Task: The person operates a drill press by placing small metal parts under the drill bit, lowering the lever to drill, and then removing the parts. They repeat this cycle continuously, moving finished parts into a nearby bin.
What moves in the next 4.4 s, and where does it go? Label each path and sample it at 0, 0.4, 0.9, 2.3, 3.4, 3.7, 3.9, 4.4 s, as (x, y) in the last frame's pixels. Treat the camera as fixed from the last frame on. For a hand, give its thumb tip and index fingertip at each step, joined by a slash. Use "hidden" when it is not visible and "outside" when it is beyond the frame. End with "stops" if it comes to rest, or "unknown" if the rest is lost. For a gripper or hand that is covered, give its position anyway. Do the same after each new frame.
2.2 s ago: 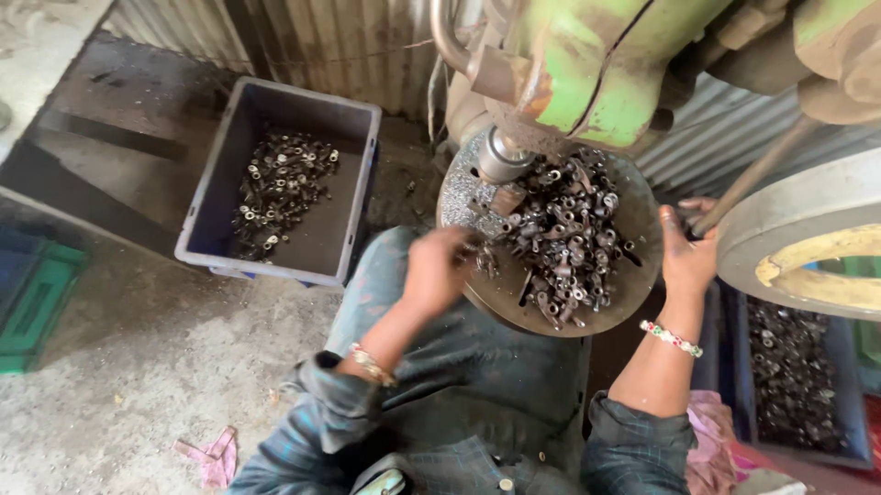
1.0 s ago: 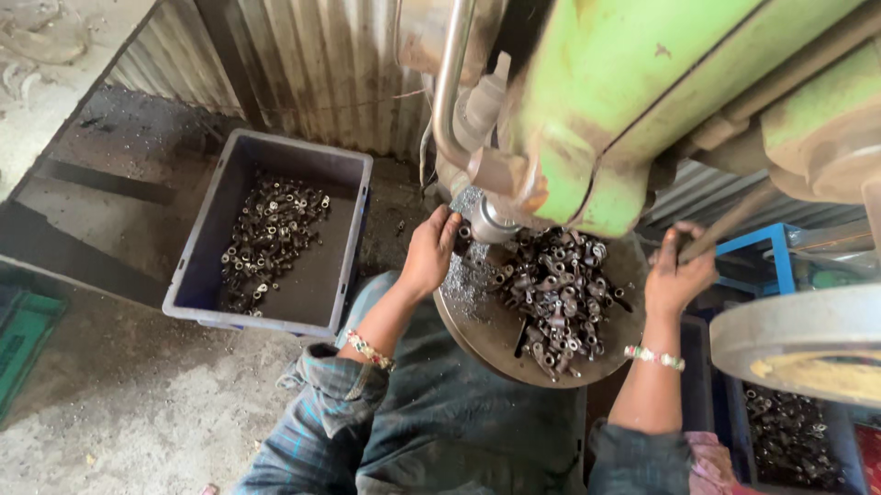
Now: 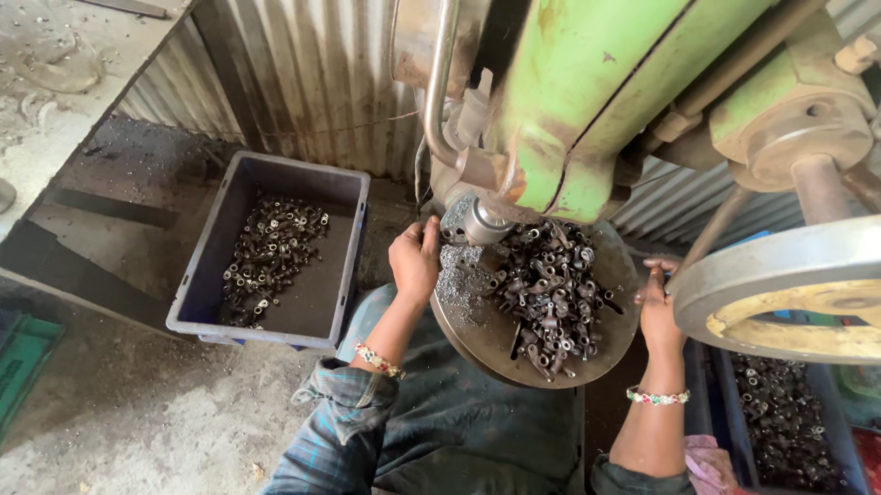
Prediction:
drill press feed lever: (713, 231) (711, 242) (695, 171) (699, 235) (641, 158) (612, 211) (614, 220) hidden
small dark metal part: (447, 234) (457, 240) (465, 234) (438, 260) hidden hidden hidden hidden
left hand: (435, 217)/(434, 238) (454, 223)/(455, 243) (465, 216)/(468, 233) (435, 241)/(439, 247) unknown
right hand: (654, 267)/(653, 265) (657, 261)/(651, 258) (668, 147)/(673, 146) (628, 267)/(652, 263) (614, 156)/(638, 145) (608, 234)/(611, 222) (610, 274)/(623, 252) (635, 277)/(635, 266)

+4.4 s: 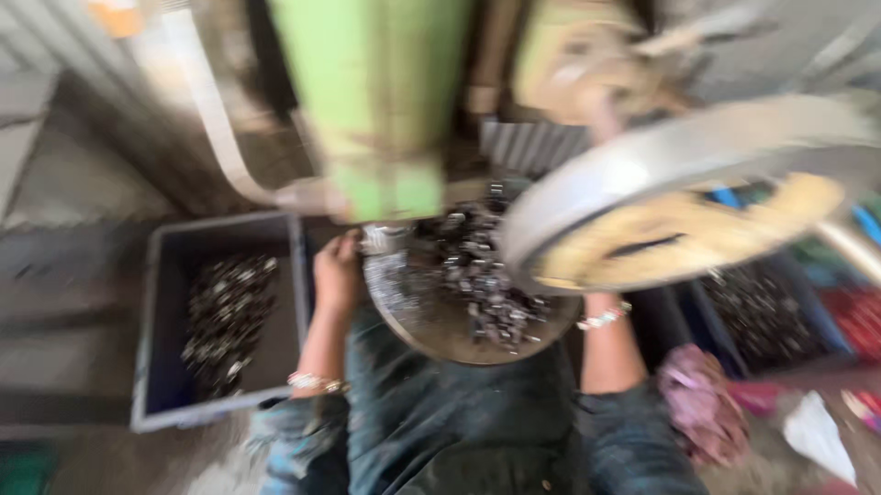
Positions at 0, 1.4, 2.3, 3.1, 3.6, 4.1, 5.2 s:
drill press feed lever: hidden hidden (616, 126) (616, 138) (563, 141) (599, 146) (564, 133)
small dark metal part: hidden (438, 301) (363, 286) (375, 250) (376, 245) (372, 242) (381, 261)
left hand: (352, 236)/(358, 234) (441, 315)/(434, 293) (376, 284)/(372, 278) (365, 260)/(367, 242) (374, 247)/(380, 242) (363, 242)/(364, 238) (380, 241)/(386, 250)
right hand: (576, 221)/(574, 210) (568, 207)/(587, 176) (567, 206)/(577, 194) (565, 206)/(584, 191) (565, 135)/(567, 137) (564, 178)/(571, 161) (558, 121)/(551, 141)

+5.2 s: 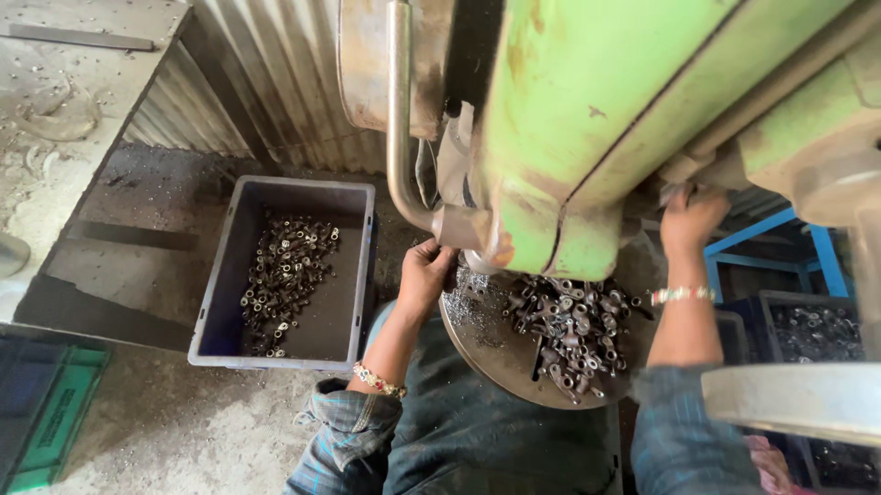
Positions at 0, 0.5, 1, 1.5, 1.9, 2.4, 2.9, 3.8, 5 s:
drill press feed lever: (688, 179) (741, 212) (686, 249) (679, 250) (739, 215) (697, 161) (759, 181) (698, 164) (742, 194)
small dark metal part: (452, 264) (417, 242) hidden hidden hidden hidden hidden hidden hidden
small dark metal part: hidden hidden hidden (438, 268) (462, 254) (457, 253) (435, 251) (452, 258) hidden
left hand: (456, 244)/(460, 255) (394, 240)/(407, 244) (524, 295)/(502, 279) (452, 267)/(441, 258) (456, 259)/(457, 248) (455, 248)/(459, 246) (429, 233)/(428, 254) (461, 240)/(464, 250) (510, 303)/(504, 283)
right hand: (685, 165)/(670, 183) (660, 255)/(670, 253) (661, 246)/(683, 233) (660, 245)/(677, 241) (662, 254)/(681, 248) (695, 119)/(696, 116) (676, 271)/(681, 248) (723, 132)/(722, 111) (672, 236)/(691, 227)

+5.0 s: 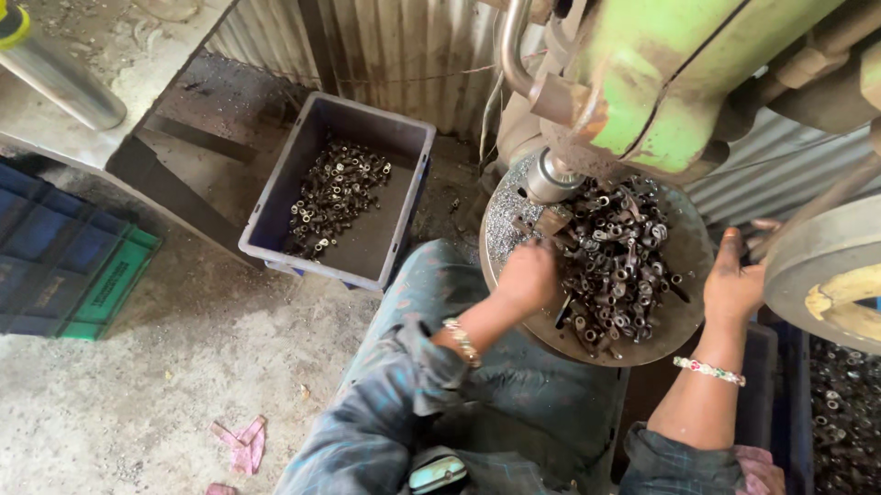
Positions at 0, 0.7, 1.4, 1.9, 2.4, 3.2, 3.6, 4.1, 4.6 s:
drill press feed lever: (819, 203) (810, 223) (780, 164) (823, 209) (801, 239) (786, 189) (805, 212) (749, 261) hidden
small dark metal part: (534, 239) (510, 202) (502, 197) (487, 206) (492, 209) (498, 214) (506, 196) hidden hidden
left hand: (545, 269)/(543, 249) (501, 206)/(507, 194) (508, 198)/(512, 197) (486, 184)/(482, 202) (489, 184)/(488, 203) (508, 200)/(510, 212) (505, 180)/(508, 189) (478, 230)/(478, 226) (528, 319)/(540, 287)
right hand: (729, 235)/(753, 229) (728, 239)/(759, 236) (789, 122)/(788, 105) (771, 278)/(754, 260) (734, 262)/(731, 254) (778, 158)/(768, 157) (737, 220)/(725, 221) (722, 253)/(774, 243) (722, 261)/(756, 249)

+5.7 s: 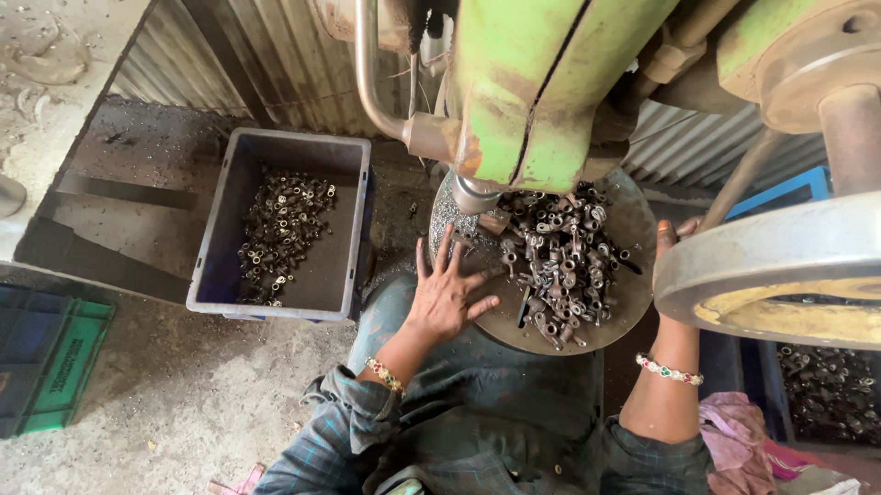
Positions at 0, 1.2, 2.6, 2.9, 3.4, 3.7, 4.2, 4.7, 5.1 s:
drill press feed lever: (741, 179) (747, 155) (751, 132) (724, 167) (685, 220) (709, 190) (752, 137) (712, 153) (704, 133)
small dark metal part: hidden hidden hidden hidden (525, 241) (426, 228) (446, 200) stops
left hand: (500, 303)/(500, 268) (468, 290)/(467, 260) (417, 207)/(399, 199) (464, 255)/(461, 240) (507, 269)/(513, 257) (425, 234)/(421, 226) (436, 203)/(437, 193) (444, 208)/(447, 202) (443, 206)/(444, 199)
right hand: (663, 222)/(683, 233) (650, 241)/(680, 213) (657, 225)/(682, 202) (653, 223)/(698, 201) (662, 211)/(702, 193) (662, 212)/(702, 198) (655, 232)/(681, 208) (678, 146)/(672, 143) (676, 119)/(672, 136)

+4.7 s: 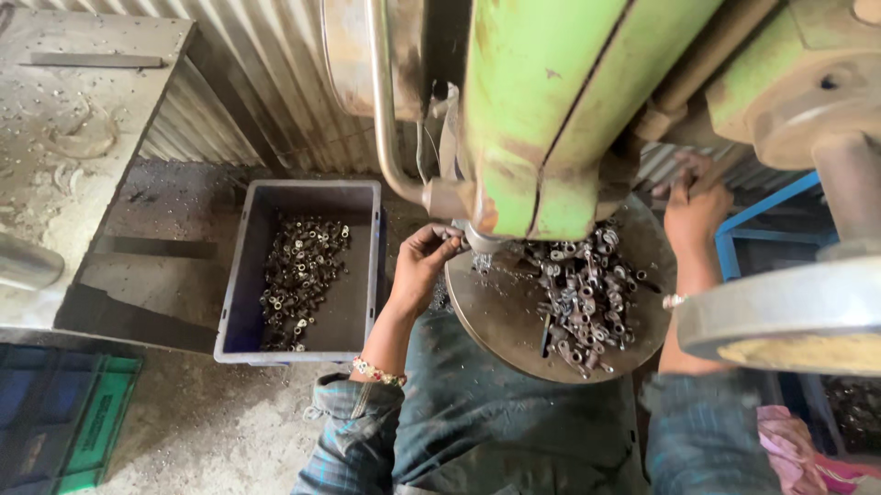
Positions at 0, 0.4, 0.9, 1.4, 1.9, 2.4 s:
drill press feed lever: (716, 168) (705, 147) (741, 156) (700, 157) (712, 192) (725, 228)
small dark metal part: (460, 241) (457, 238) (450, 242) (455, 246) (412, 236) hidden
left hand: (457, 242)/(459, 236) (455, 241)/(457, 233) (442, 227)/(444, 240) (457, 228)/(453, 240) (392, 215)/(406, 217) (352, 362)/(361, 349)
right hand: (681, 163)/(674, 160) (676, 137)/(674, 153) (661, 263)/(711, 233) (677, 133)/(702, 120) (676, 232)/(674, 224) (689, 223)/(708, 226)

